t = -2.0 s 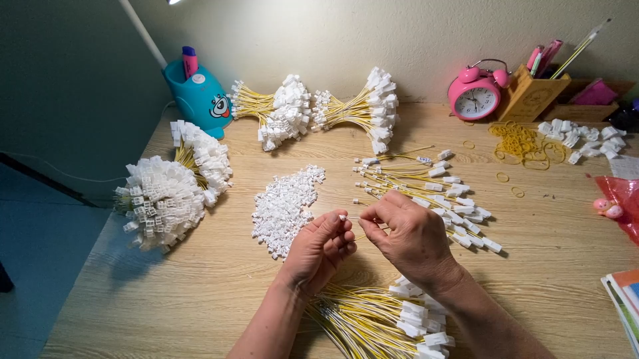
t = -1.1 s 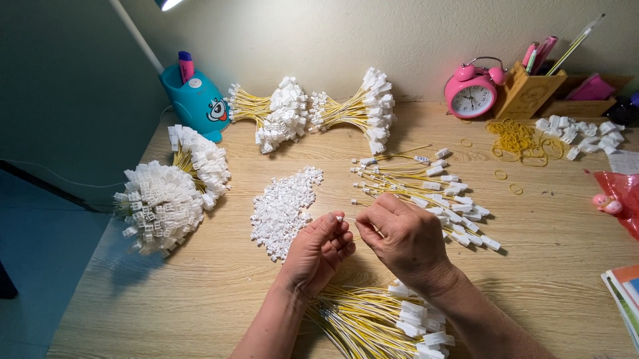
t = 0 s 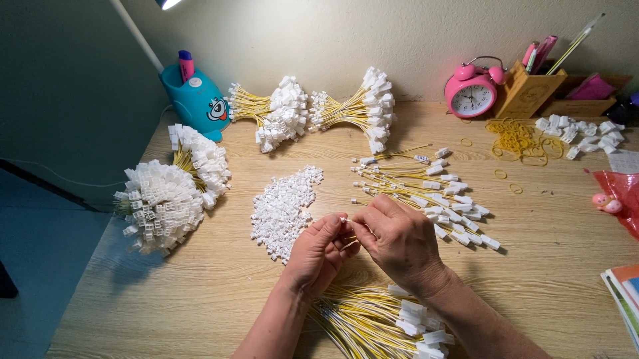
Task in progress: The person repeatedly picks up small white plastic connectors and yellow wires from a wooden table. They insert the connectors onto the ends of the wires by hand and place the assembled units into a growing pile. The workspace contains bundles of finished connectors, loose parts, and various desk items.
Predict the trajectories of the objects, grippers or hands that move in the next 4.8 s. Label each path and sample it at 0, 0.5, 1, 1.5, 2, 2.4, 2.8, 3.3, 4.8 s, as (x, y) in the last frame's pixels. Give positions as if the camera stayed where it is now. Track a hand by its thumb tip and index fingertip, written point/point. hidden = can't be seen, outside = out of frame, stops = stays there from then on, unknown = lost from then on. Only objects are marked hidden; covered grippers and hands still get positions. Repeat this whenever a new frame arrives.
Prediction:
right hand: (356, 219)/(360, 226) (347, 227)/(347, 216) (350, 232)/(348, 229) (348, 224)/(354, 223) (350, 220)/(356, 222) stops

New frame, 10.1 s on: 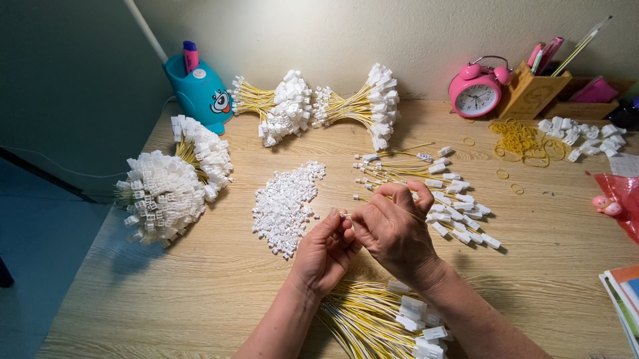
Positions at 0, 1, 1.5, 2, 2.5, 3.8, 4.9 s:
yellow and white wire pair with plug: (373, 216) (372, 218) (372, 219) (370, 218) (394, 209) stops
small white connector: (342, 213) (342, 213) (343, 215) (343, 216) (357, 198) stops
yellow and white wire pair with plug: hidden hidden hidden hidden hidden (412, 225) (362, 272)
left hand: (335, 213)/(345, 215) (337, 213)/(345, 215) (340, 215)/(347, 218) (339, 216)/(346, 220) (328, 204)/(335, 202) (362, 278)/(341, 228) (355, 260)/(356, 267)
right hand: (355, 211)/(360, 221) (353, 213)/(360, 220) (352, 217)/(357, 223) (349, 218)/(357, 222) (383, 212)/(385, 208) (459, 243)/(458, 235) (395, 284)/(399, 287)

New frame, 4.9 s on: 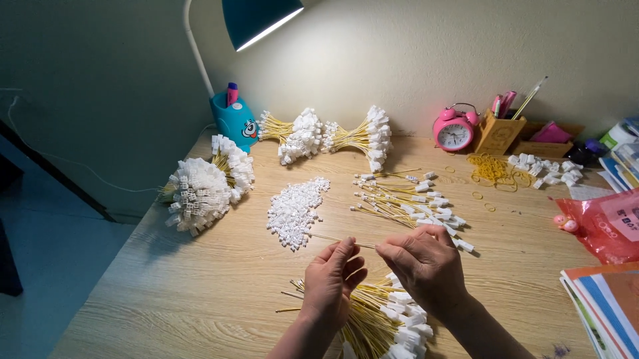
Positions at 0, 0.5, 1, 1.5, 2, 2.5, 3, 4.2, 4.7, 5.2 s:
yellow and white wire pair with plug: (354, 244) (358, 238) (356, 238) (369, 236) (370, 237) (373, 226) (364, 216) (365, 222) stops
left hand: (350, 239)/(350, 246) (337, 231)/(339, 233) (342, 231)/(345, 232) (311, 215)/(311, 208) (321, 220)/(318, 221) (336, 213)/(340, 208) (328, 214)/(334, 214) (330, 215)/(338, 223) stops
right hand: (378, 249)/(380, 248) (388, 254)/(388, 235) (347, 234)/(345, 242) (353, 231)/(353, 237) (355, 233)/(353, 234) (358, 223)/(355, 223) (349, 211)/(346, 213) (351, 215)/(353, 219) stops

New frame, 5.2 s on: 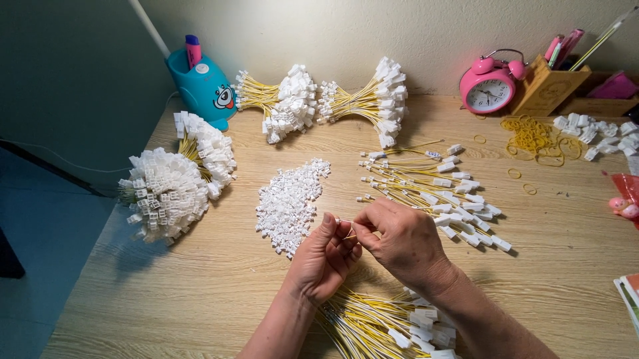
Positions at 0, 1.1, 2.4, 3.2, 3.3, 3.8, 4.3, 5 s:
left hand: (329, 215)/(342, 226) (339, 219)/(342, 230) (332, 218)/(329, 211) (337, 221)/(332, 213) (337, 221)/(333, 213) stops
right hand: (357, 224)/(363, 229) (350, 225)/(357, 231) (347, 233)/(351, 233) (356, 222)/(360, 223) stops

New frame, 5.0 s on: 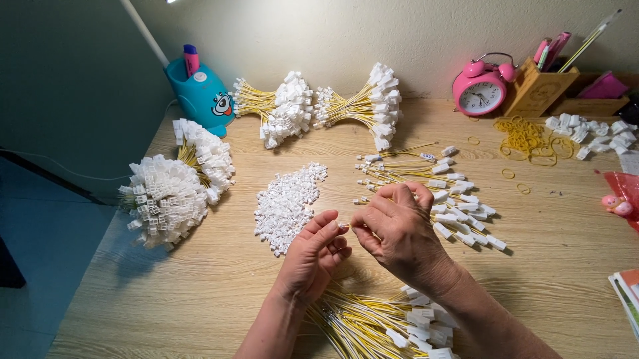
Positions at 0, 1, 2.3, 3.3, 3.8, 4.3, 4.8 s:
yellow and white wire pair with plug: (374, 224) (379, 239) (412, 262) (402, 230) stops
small white connector: (340, 224) (342, 228) (364, 238) (355, 204) stops
yellow and white wire pair with plug: hidden hidden hidden (391, 292) (393, 274) (360, 239) (355, 246)
left hand: (337, 226)/(335, 215) (338, 227)/(333, 217) (361, 237)/(359, 219) (373, 321)/(368, 316) (357, 322)/(350, 323) (360, 253)/(370, 246) (362, 242)/(364, 249)
right hand: (355, 222)/(358, 229) (351, 229)/(355, 231) (373, 244)/(376, 247) (409, 293)/(411, 284) (426, 269)/(426, 265) (403, 249)/(405, 242) (393, 259)/(393, 257)

